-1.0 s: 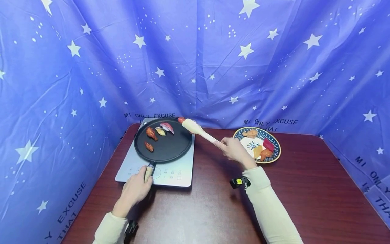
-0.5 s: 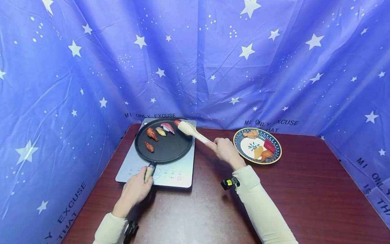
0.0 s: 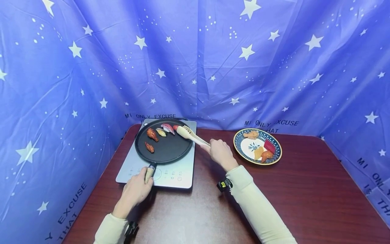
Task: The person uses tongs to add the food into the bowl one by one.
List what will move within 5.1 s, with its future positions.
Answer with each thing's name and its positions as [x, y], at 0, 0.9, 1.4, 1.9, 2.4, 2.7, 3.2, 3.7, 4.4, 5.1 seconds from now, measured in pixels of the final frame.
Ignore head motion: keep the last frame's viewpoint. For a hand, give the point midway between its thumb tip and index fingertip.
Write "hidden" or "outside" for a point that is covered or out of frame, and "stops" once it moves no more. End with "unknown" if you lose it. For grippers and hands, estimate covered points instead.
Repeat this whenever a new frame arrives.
cream kitchen tongs: [196, 138] [194, 136] [193, 134] [192, 135] [190, 138] [191, 138] [201, 135] [229, 133] [261, 136] [268, 137]
right hand: [212, 148] [208, 146] [206, 144] [205, 145] [204, 147] [206, 147] [218, 145] [245, 144] [280, 146] [288, 147]

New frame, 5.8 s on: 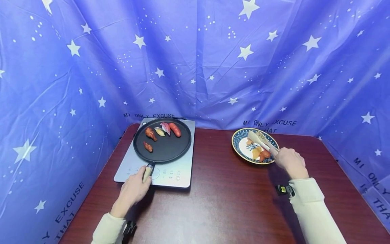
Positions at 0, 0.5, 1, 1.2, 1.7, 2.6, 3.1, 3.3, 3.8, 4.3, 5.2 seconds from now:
cream kitchen tongs: [265, 143] [264, 145] [262, 147] [261, 147] [257, 148] [259, 148] [261, 145] [261, 144] [253, 142] [232, 138] [196, 144]
golden breaded chicken piece: [253, 140] [252, 142] [253, 142] [252, 141] [248, 142] [248, 142] [250, 139] [249, 138] [240, 135] [219, 133] [184, 139]
right hand: [282, 154] [280, 159] [278, 160] [278, 161] [276, 163] [277, 165] [279, 163] [279, 162] [271, 159] [252, 156] [217, 161]

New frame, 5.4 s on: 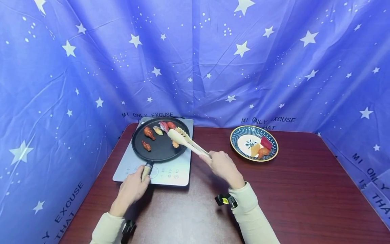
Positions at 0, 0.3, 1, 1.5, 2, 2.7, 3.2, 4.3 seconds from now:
cream kitchen tongs: [191, 145] [188, 147] [188, 148] [184, 149] [180, 149] [173, 147] [169, 146] [171, 143]
golden breaded chicken piece: [177, 140] [176, 142] [176, 145] [172, 145] [169, 145] [164, 144] [158, 144] [153, 144]
right hand: [210, 161] [208, 162] [206, 164] [202, 164] [200, 163] [193, 160] [188, 158] [192, 156]

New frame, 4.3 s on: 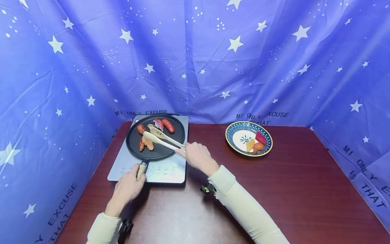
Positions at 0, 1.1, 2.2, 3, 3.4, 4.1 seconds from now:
cream kitchen tongs: [166, 141] [236, 132] [270, 140] [272, 143] [269, 141] [268, 138]
dark red tuna sushi: [261, 138] [261, 138] [261, 138] [261, 138] [259, 135] [254, 133]
right hand: [188, 153] [258, 146] [296, 154] [290, 156] [287, 154] [285, 151]

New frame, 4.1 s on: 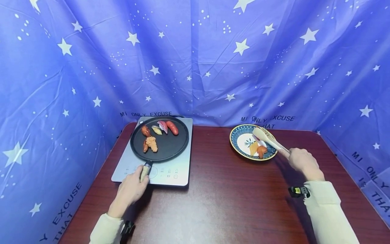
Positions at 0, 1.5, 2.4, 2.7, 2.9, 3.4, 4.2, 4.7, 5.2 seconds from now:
cream kitchen tongs: [273, 142] [268, 145] [252, 141] [242, 139] [237, 138] [223, 139] [197, 146] [190, 148] [185, 148]
dark red tuna sushi: [259, 137] [252, 138] hidden hidden hidden hidden [180, 144] [175, 146] [171, 146]
right hand: [290, 155] [285, 163] [272, 159] [262, 154] [259, 154] [246, 154] [218, 158] [210, 158] [204, 158]

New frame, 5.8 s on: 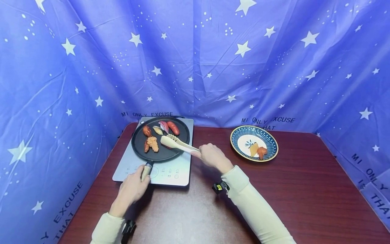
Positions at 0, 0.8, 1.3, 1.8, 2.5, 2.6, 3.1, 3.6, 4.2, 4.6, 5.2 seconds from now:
cream kitchen tongs: [182, 146] [178, 142] [176, 141] [173, 139] [171, 138] [170, 138] [170, 137] [178, 132] [218, 133] [241, 139] [268, 150]
dark red tuna sushi: [169, 144] [165, 140] [163, 139] [160, 137] [159, 136] stops
right hand: [201, 156] [196, 152] [193, 151] [190, 150] [187, 149] [187, 149] [187, 146] [198, 143] [237, 146] [261, 153] [288, 166]

